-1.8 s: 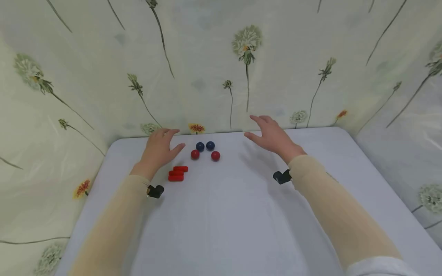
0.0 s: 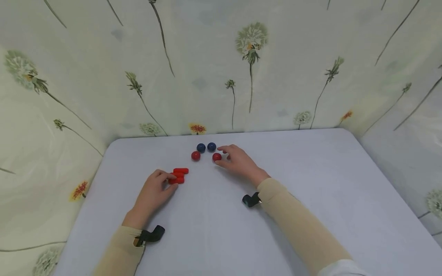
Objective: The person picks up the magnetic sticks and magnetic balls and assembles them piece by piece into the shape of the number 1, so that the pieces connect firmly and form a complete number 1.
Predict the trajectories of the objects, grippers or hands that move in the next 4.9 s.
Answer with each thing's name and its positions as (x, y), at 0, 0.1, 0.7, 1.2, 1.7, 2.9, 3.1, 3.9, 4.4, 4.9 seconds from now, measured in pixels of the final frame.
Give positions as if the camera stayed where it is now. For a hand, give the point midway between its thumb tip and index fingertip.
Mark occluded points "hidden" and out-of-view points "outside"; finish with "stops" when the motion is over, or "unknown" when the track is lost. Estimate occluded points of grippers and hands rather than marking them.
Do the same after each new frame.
red magnetic ball: (217, 157) (217, 157) (222, 161) (231, 160) stops
red magnetic stick: (177, 181) (177, 181) (177, 182) (177, 182) (177, 183) (211, 174) (215, 173) (226, 171) (227, 168) (229, 168)
left hand: (187, 181) (186, 181) (186, 181) (187, 182) (188, 182) (221, 174) (225, 173) (234, 171) (236, 169) (238, 169)
right hand: (225, 156) (223, 156) (229, 159) (238, 159) (241, 160) stops

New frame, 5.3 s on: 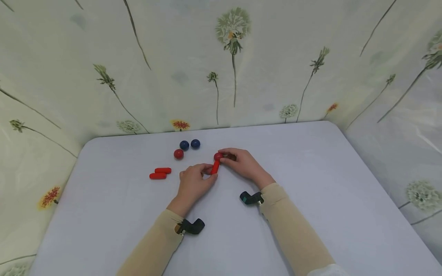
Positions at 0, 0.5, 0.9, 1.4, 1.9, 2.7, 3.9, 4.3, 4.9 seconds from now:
red magnetic ball: (178, 154) (178, 154) (178, 154) (178, 154) (178, 154) (178, 154) (179, 155) (181, 155) (196, 171)
left hand: (223, 169) (223, 169) (224, 168) (224, 168) (224, 168) (194, 154) (190, 154) (192, 155) (207, 170)

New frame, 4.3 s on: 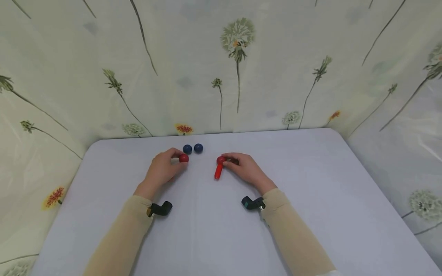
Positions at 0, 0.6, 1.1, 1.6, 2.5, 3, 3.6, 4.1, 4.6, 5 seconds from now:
red magnetic ball: (184, 159) (198, 175) (204, 183) (205, 188) (209, 189) (212, 186) (214, 183) stops
left hand: (195, 159) (209, 174) (215, 182) (217, 187) (218, 188) (221, 186) (223, 183) stops

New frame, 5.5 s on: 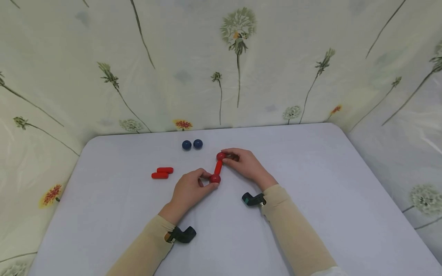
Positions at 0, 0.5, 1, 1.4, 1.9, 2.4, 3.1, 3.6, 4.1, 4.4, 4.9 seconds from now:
red magnetic stick: (160, 176) (160, 176) (160, 176) (160, 176) (160, 175) (161, 176) (161, 177) (164, 179) (165, 180) (166, 179) (182, 182)
left hand: (223, 179) (221, 178) (200, 176) (181, 174) (175, 174) (174, 174) (175, 176) (177, 177) (177, 178) (179, 178) (193, 181)

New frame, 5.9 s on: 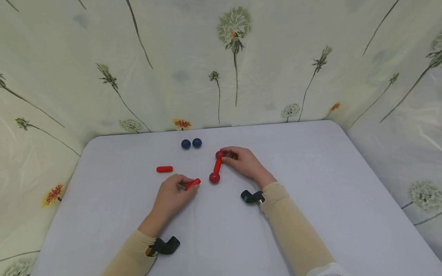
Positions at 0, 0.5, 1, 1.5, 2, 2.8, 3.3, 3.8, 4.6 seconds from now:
red magnetic stick: (193, 184) (200, 185) (205, 187) stops
left hand: (205, 182) (211, 184) (216, 186) (218, 186) (216, 185) stops

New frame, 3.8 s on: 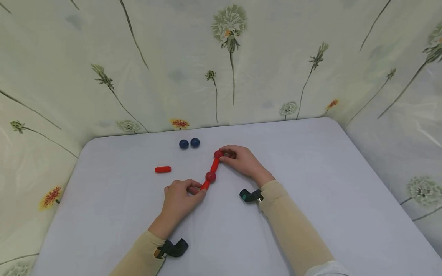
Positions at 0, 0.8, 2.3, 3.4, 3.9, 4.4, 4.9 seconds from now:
left hand: (212, 186) (213, 187) (214, 185) (215, 185) (216, 184) (196, 160) (187, 145)
right hand: (228, 154) (228, 154) (223, 172) stops

